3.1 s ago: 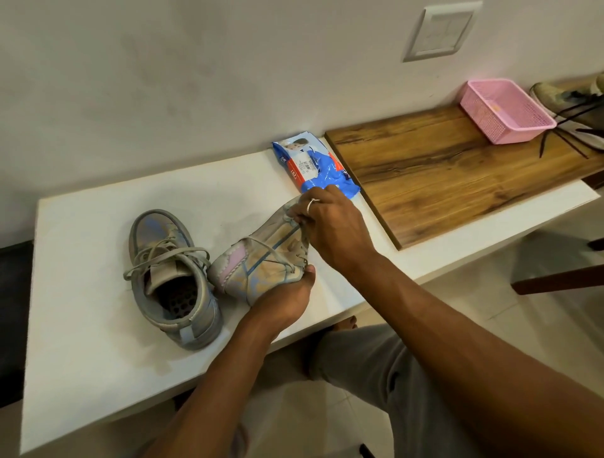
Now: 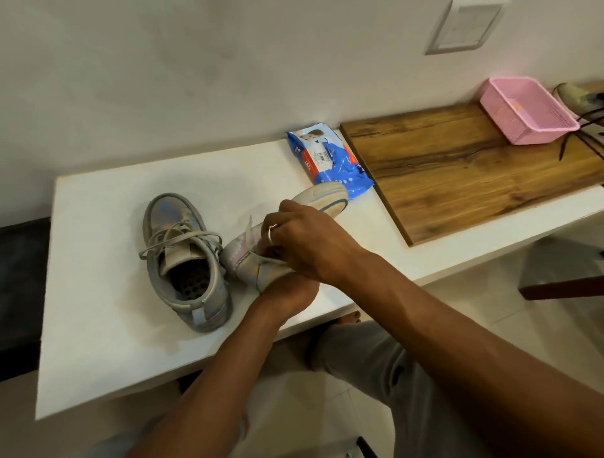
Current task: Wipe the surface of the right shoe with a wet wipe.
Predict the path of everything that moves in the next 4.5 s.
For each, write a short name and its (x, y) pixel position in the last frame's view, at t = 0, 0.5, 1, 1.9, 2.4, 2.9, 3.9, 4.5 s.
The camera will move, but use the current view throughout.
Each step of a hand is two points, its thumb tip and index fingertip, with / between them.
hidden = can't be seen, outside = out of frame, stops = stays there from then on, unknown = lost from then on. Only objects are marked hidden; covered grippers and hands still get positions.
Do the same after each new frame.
small crumpled wet wipe: hidden hidden hidden hidden (255, 272) (301, 243) (285, 245) (292, 261)
left hand: (294, 282)/(294, 264) (314, 321)/(302, 293) (323, 311)/(312, 300) (287, 284)/(302, 270) unknown
right hand: (275, 248)/(264, 246) (281, 228)/(269, 228) (269, 250)/(256, 253) (291, 242)/(280, 237) (272, 259)/(253, 263) (302, 232)/(295, 226) (292, 240)/(285, 238) (299, 255)/(285, 255)

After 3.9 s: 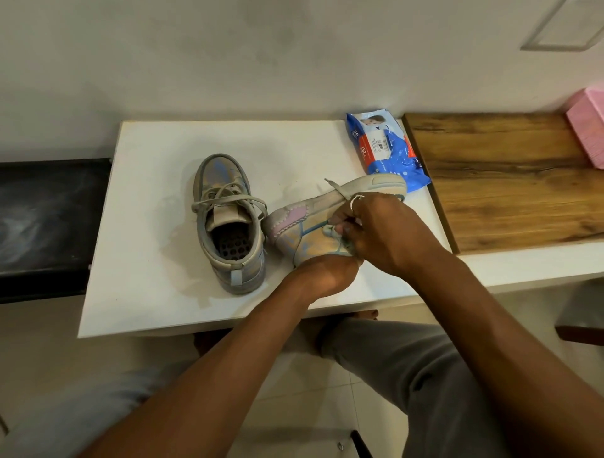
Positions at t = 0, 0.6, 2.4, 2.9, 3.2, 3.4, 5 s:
small crumpled wet wipe: (331, 229) (336, 246) (299, 252) (313, 242) (320, 236) (313, 255) (311, 249)
right hand: (340, 226)/(332, 222) (344, 242)/(330, 239) (308, 241)/(297, 241) unknown

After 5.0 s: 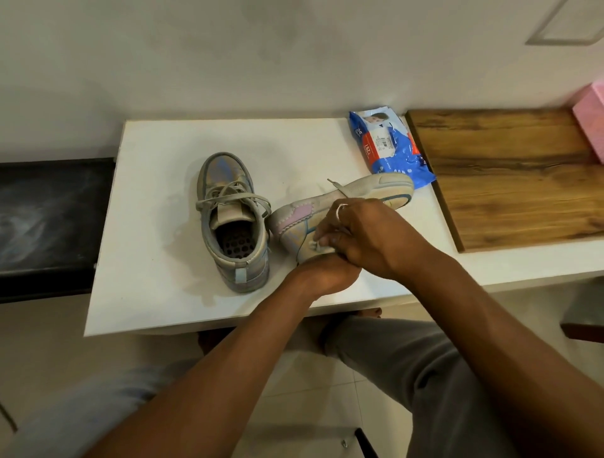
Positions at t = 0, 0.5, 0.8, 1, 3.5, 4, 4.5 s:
small crumpled wet wipe: (316, 246) (310, 228) (309, 231) (320, 222) hidden hidden (310, 233)
right hand: (325, 236)/(315, 234) (316, 219)/(305, 218) (317, 222)/(304, 222) (326, 210)/(316, 206) (317, 238)/(304, 235) (341, 218)/(328, 213) (309, 234)/(298, 219)

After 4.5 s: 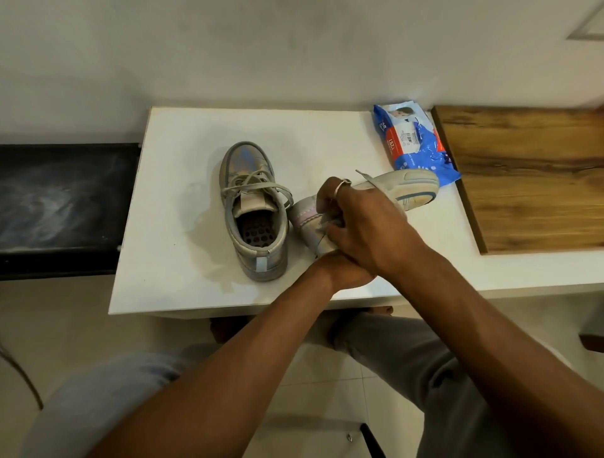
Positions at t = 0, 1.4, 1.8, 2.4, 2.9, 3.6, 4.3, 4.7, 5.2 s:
beige sneaker with blue and pink trim: hidden hidden hidden (352, 213) (357, 199) (387, 185) (363, 211) (360, 211) (357, 214)
small crumpled wet wipe: (332, 223) (328, 221) (328, 221) (328, 221) (380, 165) (410, 157) (368, 171) (362, 169) (362, 177)
right hand: (331, 225)/(321, 208) (332, 218)/(335, 204) (308, 233)/(307, 229) (330, 220)/(335, 211) (396, 164)/(418, 161) (410, 160)/(421, 148) (373, 171)/(383, 164) (372, 161)/(374, 159) (379, 174)/(379, 176)

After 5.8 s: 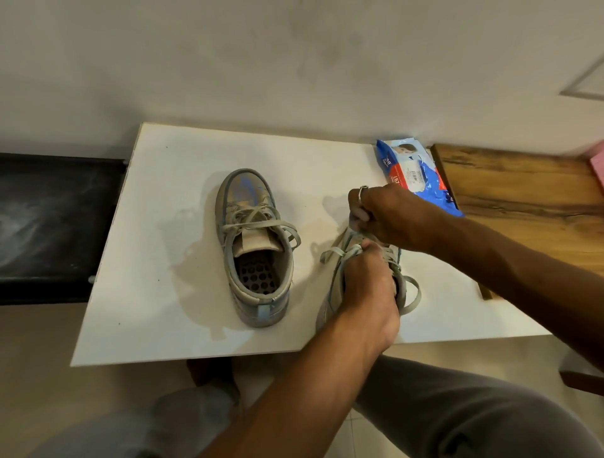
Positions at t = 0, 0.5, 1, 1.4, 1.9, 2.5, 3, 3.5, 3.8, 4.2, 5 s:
small crumpled wet wipe: (355, 225) (362, 217) (368, 208) (373, 210) (394, 232) (397, 225) (394, 228) (384, 221) (385, 221) (371, 219) (353, 233)
left hand: (371, 242)/(388, 240) (373, 244)/(387, 240) (374, 244)/(386, 243) (373, 243)/(383, 236) (374, 242)/(385, 230) (373, 244)/(382, 238) (374, 243)/(381, 237) (374, 243)/(379, 237) (376, 245)/(380, 237) (387, 250)/(394, 240) (395, 258)/(402, 253)
right hand: (361, 220)/(364, 221) (366, 213)/(368, 212) (368, 204)/(372, 201) (375, 206)/(387, 201) (399, 232)/(422, 229) (401, 225)/(421, 225) (400, 228)/(419, 228) (387, 217)/(406, 216) (387, 216)/(406, 215) (382, 213)/(385, 215) (365, 229)/(367, 228)

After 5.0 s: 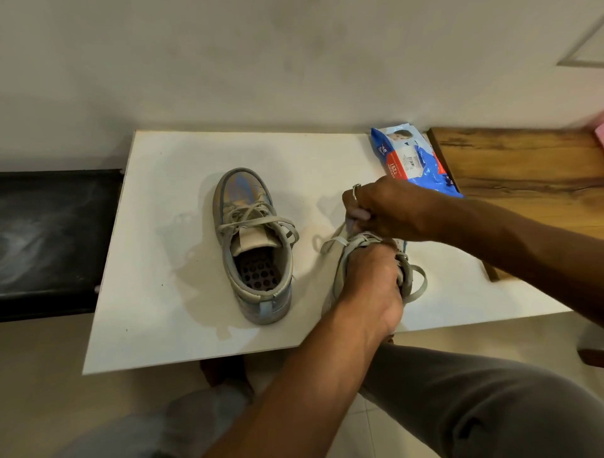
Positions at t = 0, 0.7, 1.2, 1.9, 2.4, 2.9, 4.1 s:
beige sneaker with blue and pink trim: (368, 250) (385, 273) (365, 270) (367, 266) (365, 265) (363, 264) (376, 262)
small crumpled wet wipe: (352, 225) (398, 193) (388, 221) (407, 194) (406, 199) (415, 194) (406, 232)
left hand: (396, 246)/(401, 241) (432, 295)/(428, 286) (422, 312)/(417, 281) (378, 343)/(374, 310) unknown
right hand: (364, 220)/(366, 218) (406, 186)/(417, 181) (396, 214)/(413, 216) (415, 185)/(429, 181) (421, 194)/(439, 198) (423, 186)/(437, 188) (421, 235)/(436, 228)

